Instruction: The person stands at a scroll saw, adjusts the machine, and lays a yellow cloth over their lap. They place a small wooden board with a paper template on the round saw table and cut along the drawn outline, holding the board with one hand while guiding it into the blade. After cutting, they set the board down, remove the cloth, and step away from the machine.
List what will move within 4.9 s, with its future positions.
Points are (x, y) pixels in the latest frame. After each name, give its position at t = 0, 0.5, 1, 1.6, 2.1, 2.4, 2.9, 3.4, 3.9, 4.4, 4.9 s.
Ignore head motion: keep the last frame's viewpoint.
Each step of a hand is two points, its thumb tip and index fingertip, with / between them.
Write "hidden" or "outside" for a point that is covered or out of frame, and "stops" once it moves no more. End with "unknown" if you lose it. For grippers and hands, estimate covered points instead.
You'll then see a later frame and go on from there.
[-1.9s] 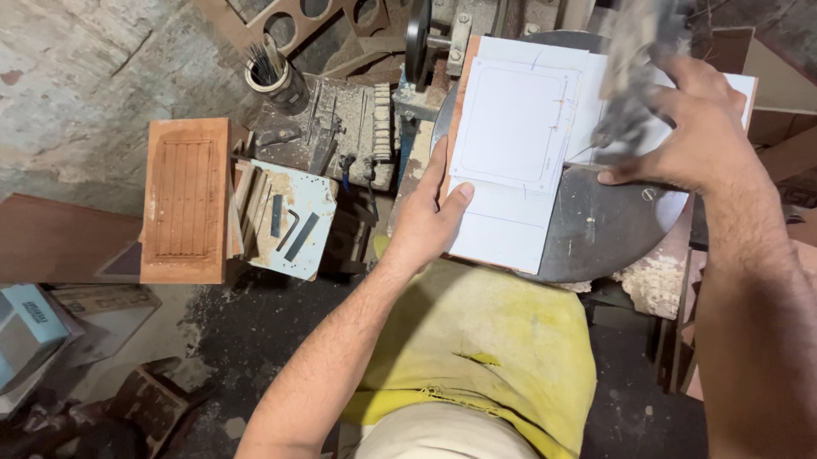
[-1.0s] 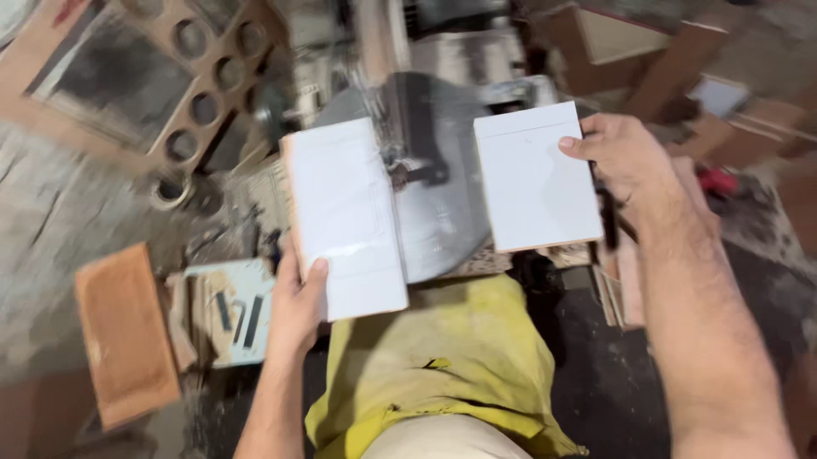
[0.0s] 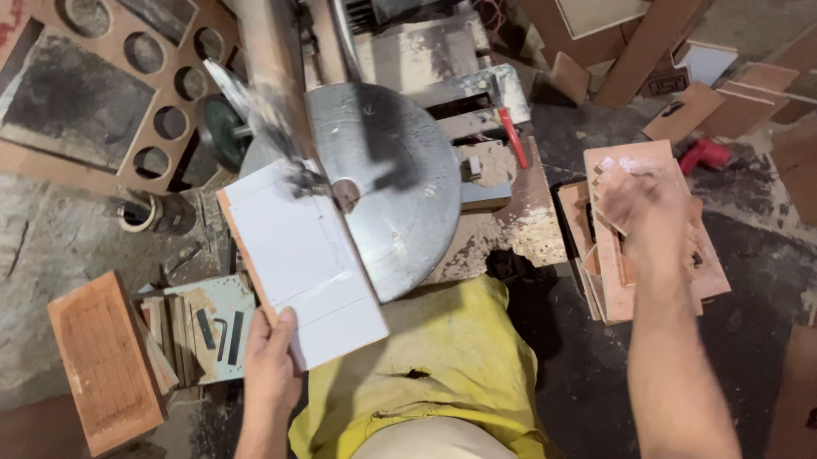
wooden board with paper template: (303, 263) (347, 270) (347, 266) (336, 252) (334, 249) (332, 245) (334, 242) (327, 235) (326, 229) (326, 224) (328, 215)
left hand: (288, 312)/(291, 299) (369, 323)/(371, 313) (262, 295)/(262, 278) (272, 278)/(265, 264) (272, 275)/(264, 260) (270, 271)/(262, 257) (272, 268)/(265, 256) (269, 262)/(259, 250) (268, 255)/(259, 244) (267, 250)/(259, 239) (268, 242)/(258, 232)
right hand: (624, 188)/(627, 181) (418, 380)/(435, 290) (434, 311)/(413, 219) (426, 294)/(408, 190) (426, 289)/(405, 185) (424, 288)/(404, 183) (429, 279)/(403, 180) (420, 279)/(392, 177) (419, 273)/(390, 175) (417, 267)/(394, 169) (419, 261)/(409, 162)

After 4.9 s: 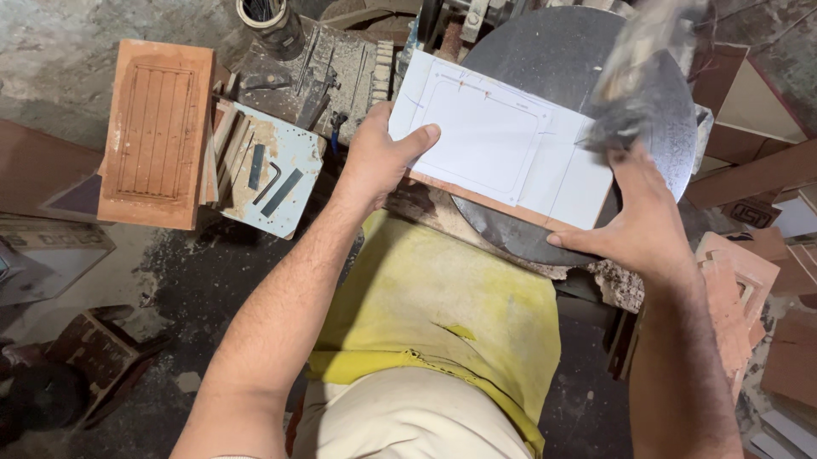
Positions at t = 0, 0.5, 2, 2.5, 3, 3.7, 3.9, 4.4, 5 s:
wooden board with paper template: (502, 143) (505, 136) (511, 116) (513, 109) (519, 100) (523, 88) (521, 86) (524, 77) (527, 72)
left hand: (433, 131)/(414, 112) (436, 124)/(416, 105) (444, 104)/(426, 89) (446, 97)/(426, 84) (450, 88)/(431, 75) (454, 78)/(435, 63) (454, 76)/(433, 61) (456, 70)/(437, 57) (459, 61)/(442, 49)
right hand: (554, 240)/(612, 145) (559, 234)/(614, 131) (565, 218)/(612, 115) (569, 211)/(620, 103) (574, 203)/(614, 116) (575, 192)/(628, 87) (578, 188)/(634, 82) (575, 184)/(617, 90) (580, 173)/(639, 72)

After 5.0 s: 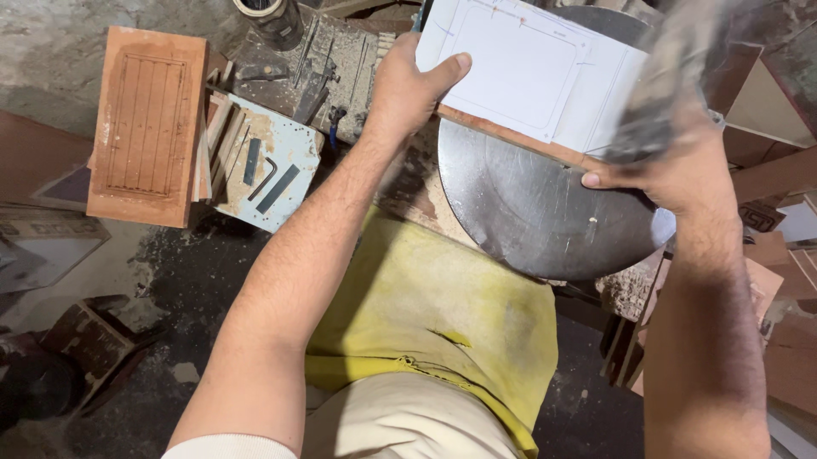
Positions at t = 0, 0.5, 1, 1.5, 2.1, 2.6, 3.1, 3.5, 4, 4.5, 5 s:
wooden board with paper template: (535, 74) (539, 69) (523, 51) (430, 156) (469, 200) (435, 232) (452, 245) (464, 212) (485, 145) stops
narrow white-faced wooden offcut: hidden (628, 104) (626, 82) (610, 282) hidden hidden hidden hidden hidden hidden hidden
dark metal saw clamp lever: hidden hidden hidden hidden hidden hidden hidden hidden (776, 100) (745, 23) (665, 174)
left hand: (463, 61)/(445, 46) (466, 54)/(447, 41) (469, 44)/(448, 29) (372, 165)/(366, 153) (389, 214)/(388, 190) (368, 239)/(370, 219) (391, 247)/(387, 218) (390, 204)/(377, 171) (440, 110)/(401, 49) (587, 166)/(585, 133) (614, 153)/(604, 141)
right hand: (586, 181)/(652, 77) (585, 177)/(642, 72) (609, 142)/(638, 76) (584, 339)/(639, 246) (244, 233)/(228, 140) (643, 293)/(654, 283) (605, 202)/(641, 156) (680, 166)/(673, 156) (736, 118)/(756, 91) outside/(748, 9) (712, 150)/(753, 110)

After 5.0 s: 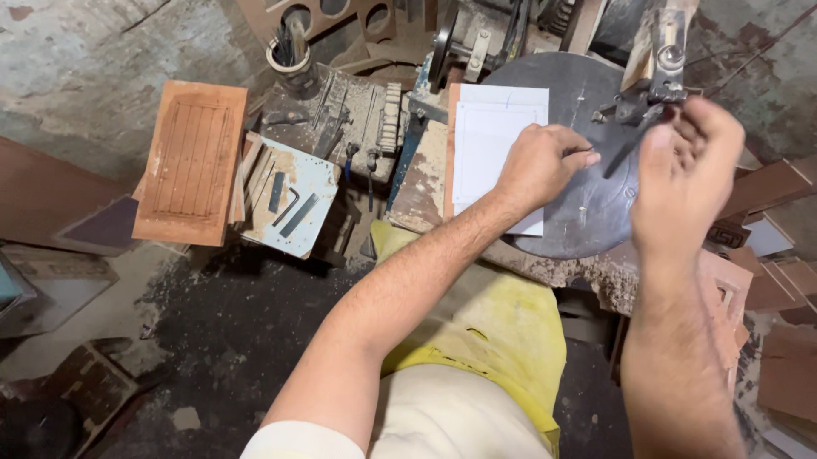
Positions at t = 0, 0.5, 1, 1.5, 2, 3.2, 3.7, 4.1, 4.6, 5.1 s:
wooden board with paper template: (497, 158) (500, 161) (499, 158) (552, 150) (551, 147) (553, 143) (539, 154) (528, 160) stops
dark metal saw clamp lever: (632, 143) (700, 125) (725, 22) (725, 22) (725, 22) (725, 22) (725, 22) (725, 22) (767, 65) (638, 145)
left hand: (594, 159)/(585, 151) (491, 158)/(472, 123) (463, 194)/(454, 188) (500, 194)/(491, 181) (499, 194)/(487, 182) (497, 185)/(485, 172) (495, 184)/(480, 176) (497, 198)/(464, 176) (586, 147)/(580, 111) (599, 151)/(604, 111)
right hand: (663, 133)/(688, 109) outside/(716, 135) (667, 154)/(646, 151) (640, 156)/(593, 145) (611, 165)/(588, 140) (604, 165)/(586, 140) (588, 169)/(574, 157) (674, 133)/(673, 129) (678, 80)/(699, 78) (603, 166)/(621, 155)

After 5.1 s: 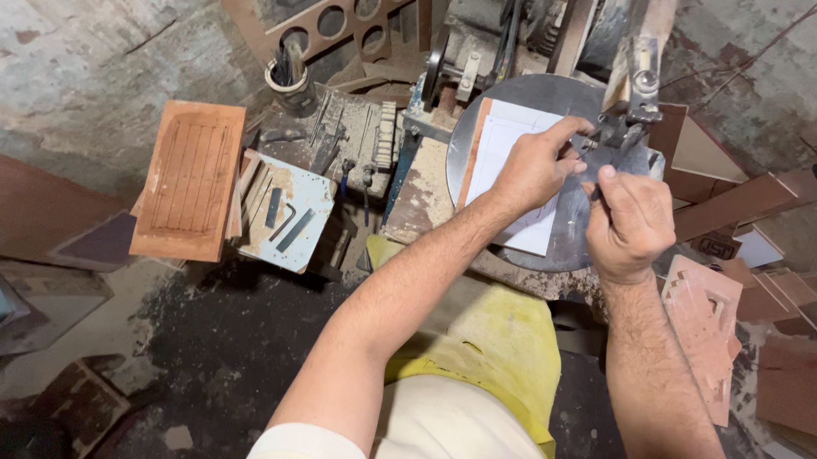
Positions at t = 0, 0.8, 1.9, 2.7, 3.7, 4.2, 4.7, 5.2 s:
wooden board with paper template: (513, 173) (520, 177) (524, 189) (523, 175) (525, 152) (529, 145) (526, 144) (519, 147)
dark metal saw clamp lever: (615, 163) (665, 65) hidden hidden hidden hidden hidden hidden
left hand: (585, 167)/(588, 129) (518, 181)/(531, 143) (526, 193)/(525, 160) (527, 180)/(538, 151) (532, 154)/(549, 129) (535, 142)/(548, 117) (529, 140)/(541, 111) (519, 153)/(529, 123)
right hand: (588, 181)/(603, 171) (675, 61)/(673, 65) (608, 195)/(590, 183) (551, 267)/(580, 189) (540, 235)/(557, 209) (543, 224)/(560, 203) (535, 225)/(567, 196) (524, 221)/(572, 196)

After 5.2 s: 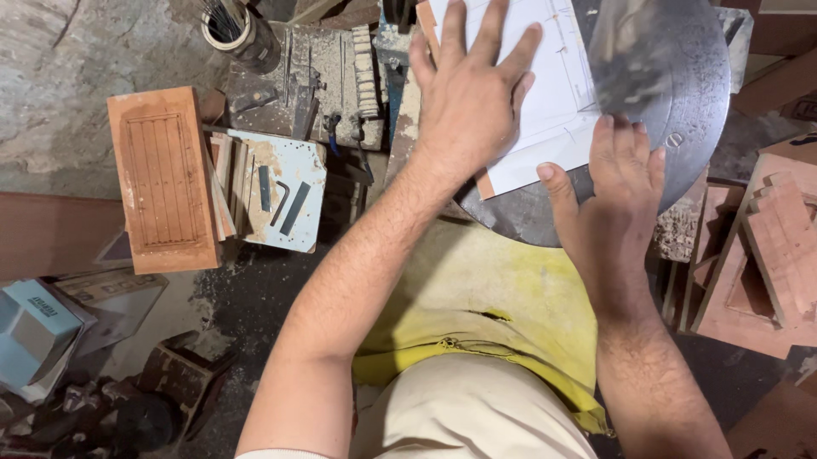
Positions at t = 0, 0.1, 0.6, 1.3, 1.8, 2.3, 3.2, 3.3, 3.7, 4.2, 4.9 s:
wooden board with paper template: (518, 79) (516, 81) (513, 86) (504, 107) (501, 113) (503, 123) (516, 139) (514, 138) (516, 133) stops
left hand: (524, 79)/(534, 31) (537, 85)/(556, 39) (555, 90)/(581, 55) (550, 99)/(565, 53) (544, 109)/(552, 56) (539, 117)/(546, 62) (448, 135)/(410, 74) (448, 133)/(408, 75) (449, 130)/(413, 72) (450, 122)/(419, 59) (451, 128)/(414, 69)
right hand: (542, 172)/(605, 127) (541, 173)/(605, 125) (549, 172)/(605, 113) (577, 169)/(607, 107) (588, 162)/(603, 111) (600, 153)/(612, 107) (610, 138)/(618, 104) (608, 137)/(613, 119) (610, 140)/(620, 104) (610, 143)/(617, 118) (614, 131)/(611, 127)

